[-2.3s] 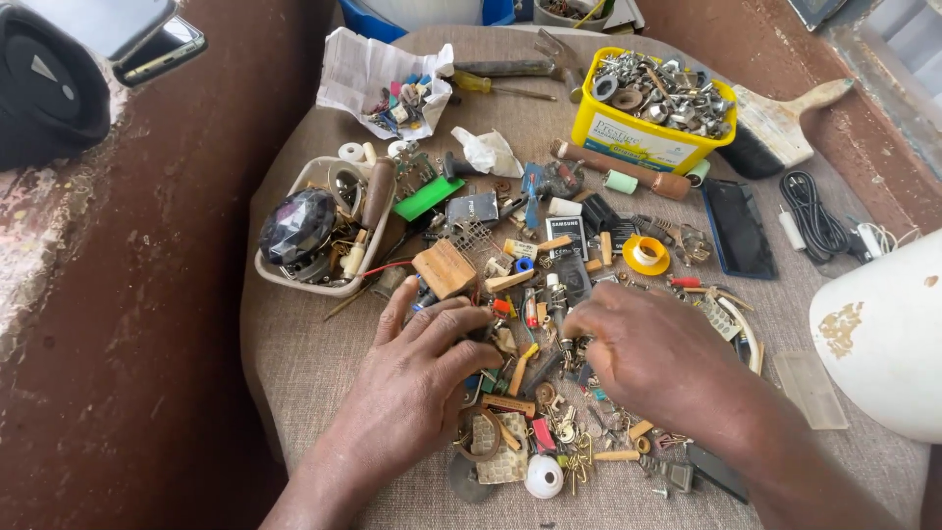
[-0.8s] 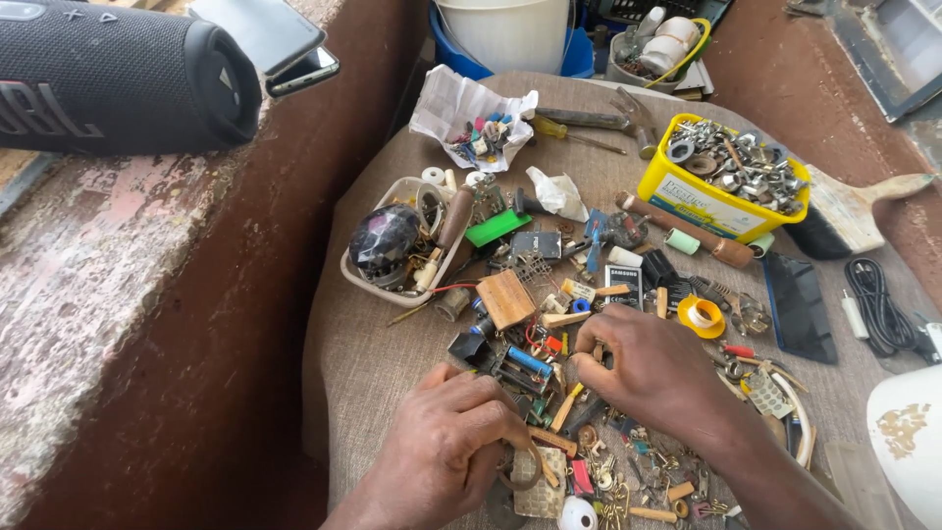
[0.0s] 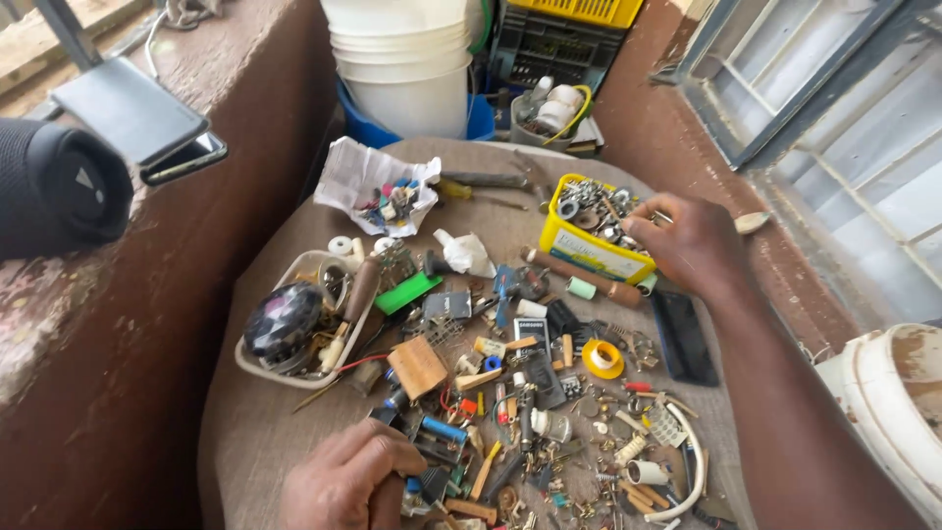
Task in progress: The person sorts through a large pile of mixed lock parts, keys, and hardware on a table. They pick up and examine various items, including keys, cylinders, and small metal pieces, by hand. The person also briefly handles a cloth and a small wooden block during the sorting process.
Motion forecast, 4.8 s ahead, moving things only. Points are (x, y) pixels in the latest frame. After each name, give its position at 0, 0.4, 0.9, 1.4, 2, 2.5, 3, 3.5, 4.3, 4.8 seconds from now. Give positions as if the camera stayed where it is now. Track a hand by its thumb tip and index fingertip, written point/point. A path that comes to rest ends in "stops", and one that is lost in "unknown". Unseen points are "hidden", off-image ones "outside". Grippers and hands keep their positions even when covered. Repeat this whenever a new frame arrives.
wooden block: (417, 367) (417, 367) (417, 367) (417, 367) (419, 359) (430, 423) hidden hidden hidden (453, 401)
yellow tape spool: (602, 358) (602, 358) (602, 358) (602, 358) (602, 358) (602, 358) (602, 358) (602, 358) (602, 358) (573, 368)
red wire: (362, 361) (362, 361) (362, 361) (362, 361) (358, 362) (373, 382) (363, 377) stops
small square tray of parts: (424, 490) (395, 483) (390, 481) (406, 486) (411, 502) (411, 502) (411, 502) (411, 502) hidden hidden
left hand: (382, 463)/(415, 474) (339, 455)/(379, 460) (354, 457)/(380, 461) (381, 479)/(393, 460) (414, 415)/(431, 371) (415, 432)/(437, 412) (451, 412)/(473, 409) (473, 340)/(526, 308) (527, 356)/(526, 392) (525, 334)/(570, 340)
right hand: (625, 225)/(630, 228) (620, 191)/(621, 185) (485, 424)/(493, 400) (500, 419)/(508, 418) (492, 379)/(454, 340) (555, 394)/(535, 409) (567, 364)/(540, 362) (612, 402)/(573, 377) (651, 383)/(618, 351) (653, 388)/(617, 368)

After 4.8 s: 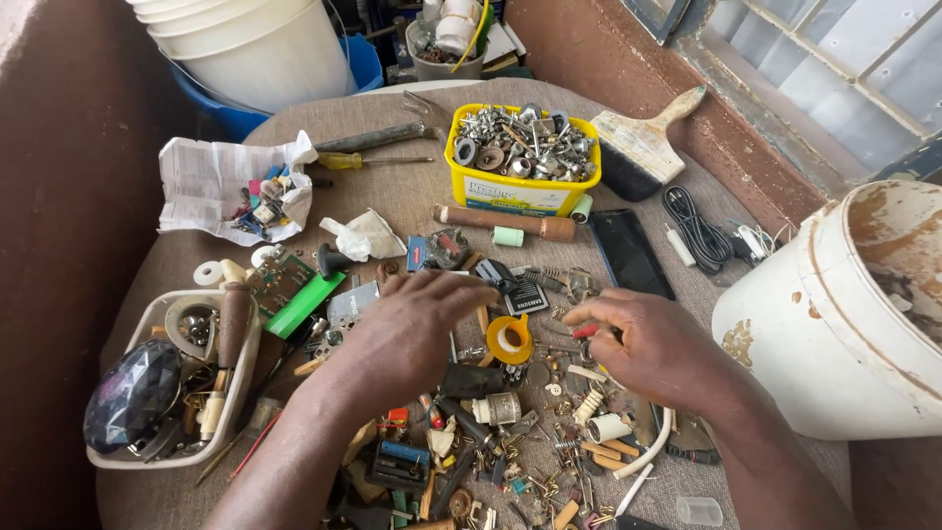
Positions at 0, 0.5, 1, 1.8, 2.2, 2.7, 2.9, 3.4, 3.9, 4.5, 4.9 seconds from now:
yellow tape spool: (509, 339) (489, 380) (480, 351) stops
left hand: (440, 320)/(497, 309) (436, 360)/(479, 375) (445, 370)/(480, 370) (516, 404)/(527, 406) (580, 456)/(619, 421) (566, 427)/(566, 386) (548, 402)/(548, 380) (524, 406)/(553, 407) (557, 438)/(563, 425) (542, 435)/(534, 441) (534, 420)/(527, 416)
right hand: (602, 335)/(563, 320) (616, 340)/(579, 332) (613, 356)/(583, 357) (618, 339)/(577, 338) (621, 356)/(593, 373) (655, 335)/(622, 333) (642, 381)/(618, 381) (608, 357)/(590, 354) (599, 348)/(584, 339) (600, 326)/(584, 299) (581, 151)/(577, 130)

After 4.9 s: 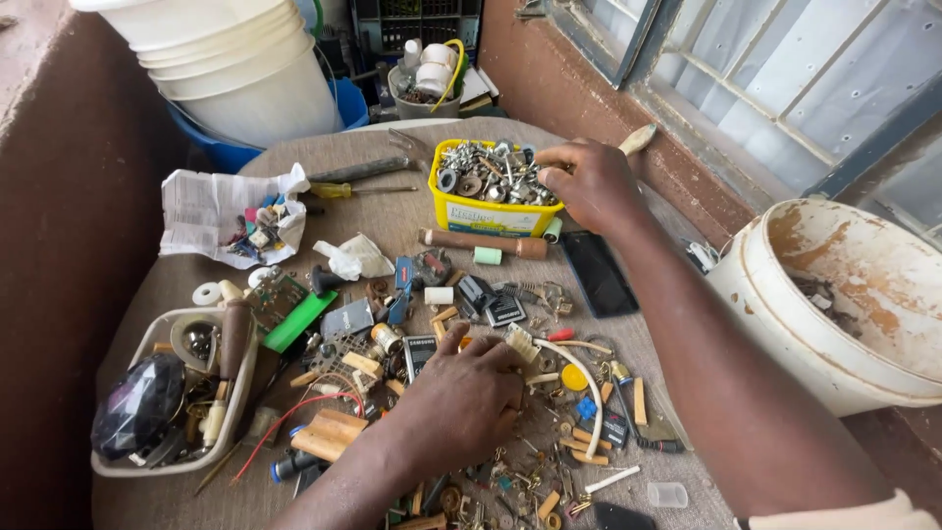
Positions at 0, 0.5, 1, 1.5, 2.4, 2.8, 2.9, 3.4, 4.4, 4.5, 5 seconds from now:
left hand: (513, 406)/(507, 406) (518, 416)/(522, 420) (510, 403)/(518, 400) (527, 428)/(534, 428) (530, 433)/(540, 424) (541, 398)/(534, 404) (549, 397)/(547, 401) (565, 425)/(553, 413) (497, 458)/(494, 468) (488, 449)/(484, 459) (502, 417)/(501, 427)
right hand: (547, 169)/(542, 152) (569, 387)/(555, 391) (546, 404)/(556, 398) (573, 413)/(583, 421) (583, 428)/(571, 400) (564, 419)/(559, 396) (562, 420)/(556, 397) (576, 431)/(568, 418) (705, 370)/(695, 353) (591, 418)/(583, 403) (528, 440)/(539, 450)

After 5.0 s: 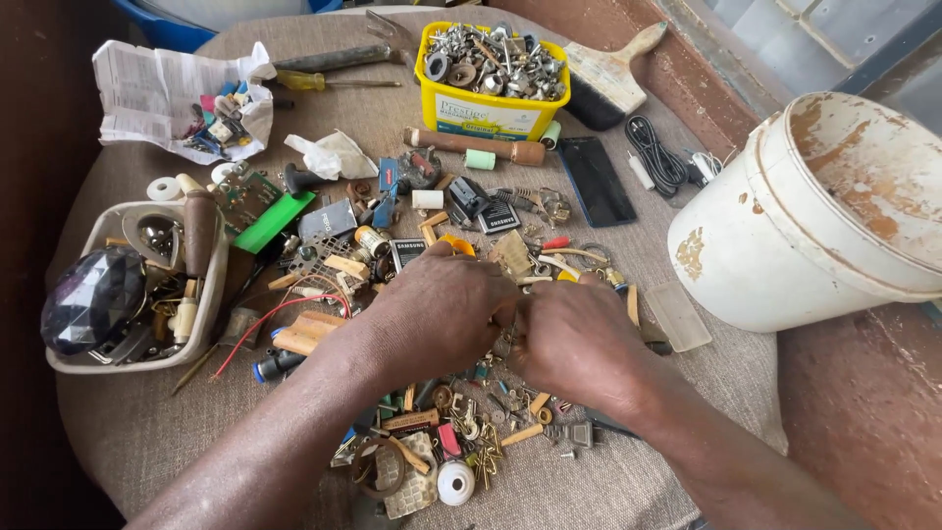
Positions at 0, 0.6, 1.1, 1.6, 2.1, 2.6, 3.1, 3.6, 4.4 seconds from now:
left hand: (497, 322)/(495, 333) (500, 378)/(485, 401) (536, 370)/(506, 384) (523, 390)/(538, 401) (527, 381)/(540, 383) (548, 336)/(551, 336) (534, 327)/(537, 322) (533, 295)/(550, 288) (491, 399)/(474, 403)
right hand: (522, 347)/(533, 356) (583, 375)/(567, 356) (553, 372)/(542, 364) (584, 364)/(574, 351) (577, 364)/(572, 359) (568, 347)/(562, 334) (570, 335)/(563, 320) (701, 283)/(716, 270) (575, 449)/(564, 428)

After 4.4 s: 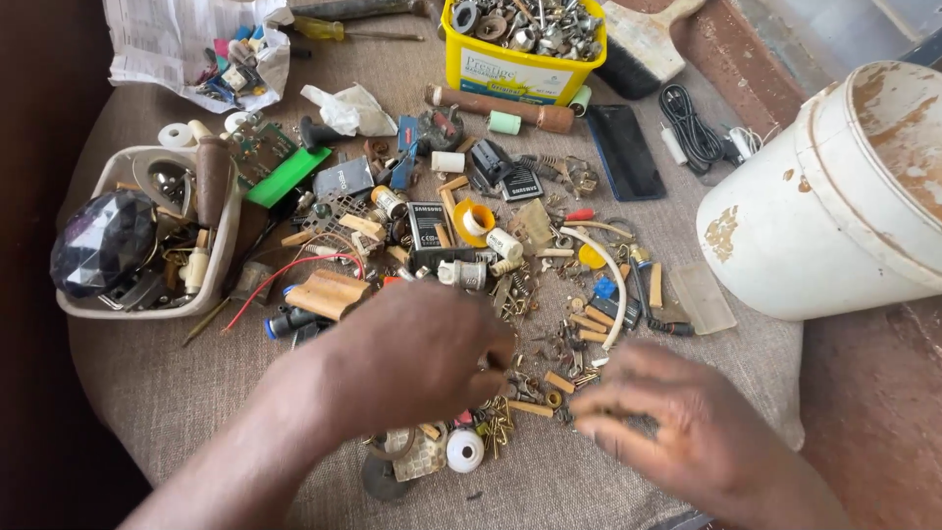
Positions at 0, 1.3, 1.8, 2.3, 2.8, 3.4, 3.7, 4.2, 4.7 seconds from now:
left hand: (504, 377)/(485, 381) (413, 387)/(415, 375) (430, 444)/(449, 416) (398, 443)/(411, 443) (386, 440)/(412, 445) (371, 438)/(398, 450) (359, 436)/(396, 445) (416, 418)/(422, 383) (402, 418)/(410, 411)
right hand: (588, 432)/(577, 411) (592, 21)/(583, 11) (482, 412)/(464, 387) (529, 376)/(518, 362) (541, 447)/(533, 438) (526, 419)/(511, 404) (515, 440)/(478, 441) (506, 421)/(469, 402) (488, 392)/(448, 364)

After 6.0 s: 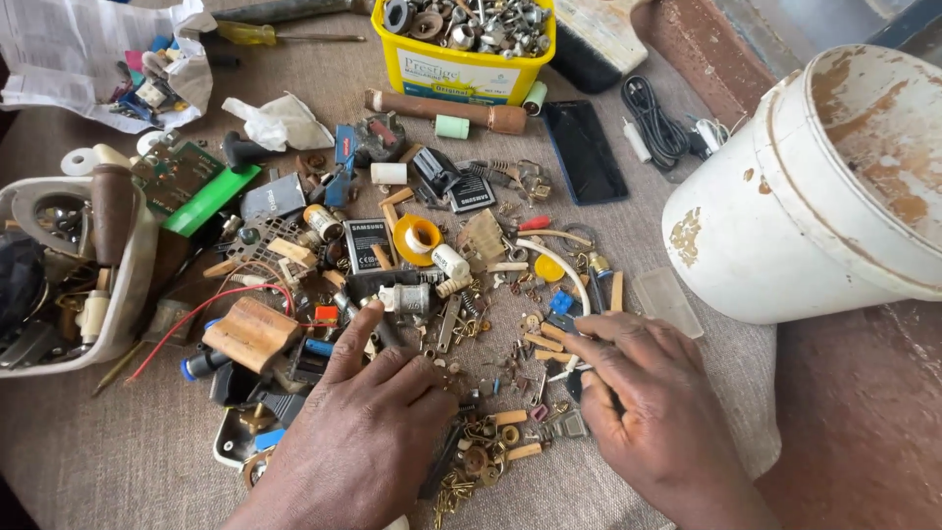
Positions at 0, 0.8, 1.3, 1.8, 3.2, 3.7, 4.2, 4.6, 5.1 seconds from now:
yellow tape spool: (418, 238) (418, 238) (418, 238) (418, 238) (418, 238) (418, 238) (418, 238) (428, 218) hidden
curved white cable piece: (573, 272) (573, 272) (573, 272) (573, 272) (573, 272) (573, 272) (552, 330) (534, 368) (534, 368)
left hand: (431, 410)/(441, 417) (467, 441)/(495, 420) (442, 419)/(481, 401) (445, 417)/(484, 401) (473, 341)/(496, 330) (481, 331)/(520, 320) (464, 309)/(484, 312) (452, 279)/(459, 276) (449, 250)/(465, 249)
right hand: (593, 380)/(564, 333) (541, 392)/(533, 372) (524, 372)/(563, 404) (548, 379)/(550, 392) outside (715, 263)/(701, 247) (554, 341)/(539, 319) (526, 290)/(519, 266) (503, 287)/(535, 297)

